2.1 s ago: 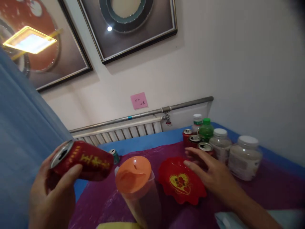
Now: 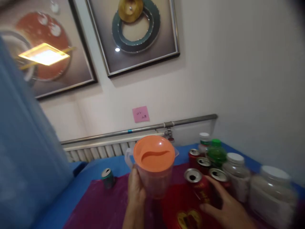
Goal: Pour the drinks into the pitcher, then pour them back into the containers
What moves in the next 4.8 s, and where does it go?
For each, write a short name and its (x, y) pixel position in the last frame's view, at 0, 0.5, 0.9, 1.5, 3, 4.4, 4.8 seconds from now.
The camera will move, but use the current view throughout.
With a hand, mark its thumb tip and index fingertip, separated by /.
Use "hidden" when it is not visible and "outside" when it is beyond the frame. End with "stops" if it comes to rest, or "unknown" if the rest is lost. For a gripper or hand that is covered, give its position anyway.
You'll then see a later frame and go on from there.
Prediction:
red drink can with yellow characters: (199, 188) (195, 194) (194, 198) (193, 199) (190, 203) stops
clear pitcher with orange lid: hidden hidden (156, 178) (158, 182) (155, 185) hidden hidden
right hand: (204, 199)/(201, 174) (206, 217)/(193, 180) (207, 222)/(191, 181) (206, 225)/(188, 184) (200, 226)/(185, 188) (197, 225)/(184, 189) (197, 227)/(184, 189)

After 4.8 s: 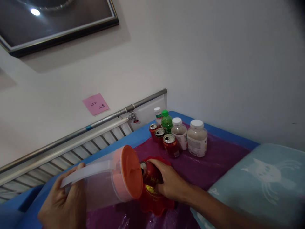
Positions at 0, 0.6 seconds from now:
red drink can with yellow characters: (150, 174) (154, 164)
right hand: (155, 188)/(145, 163) (160, 180)/(154, 152)

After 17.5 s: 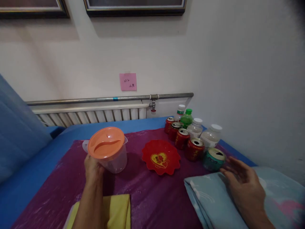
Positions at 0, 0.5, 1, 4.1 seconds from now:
clear pitcher with orange lid: (110, 151) (108, 149) (107, 147) (28, 180)
right hand: (221, 166)/(229, 158) (224, 166)/(232, 159) (196, 192)/(192, 182) (172, 169)/(168, 171)

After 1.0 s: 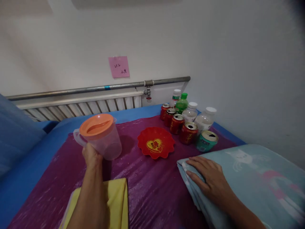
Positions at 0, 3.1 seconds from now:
clear pitcher with orange lid: (102, 137) (23, 174)
left hand: (97, 138)/(92, 138) outside
right hand: (188, 171)/(185, 163) (167, 153)/(163, 155)

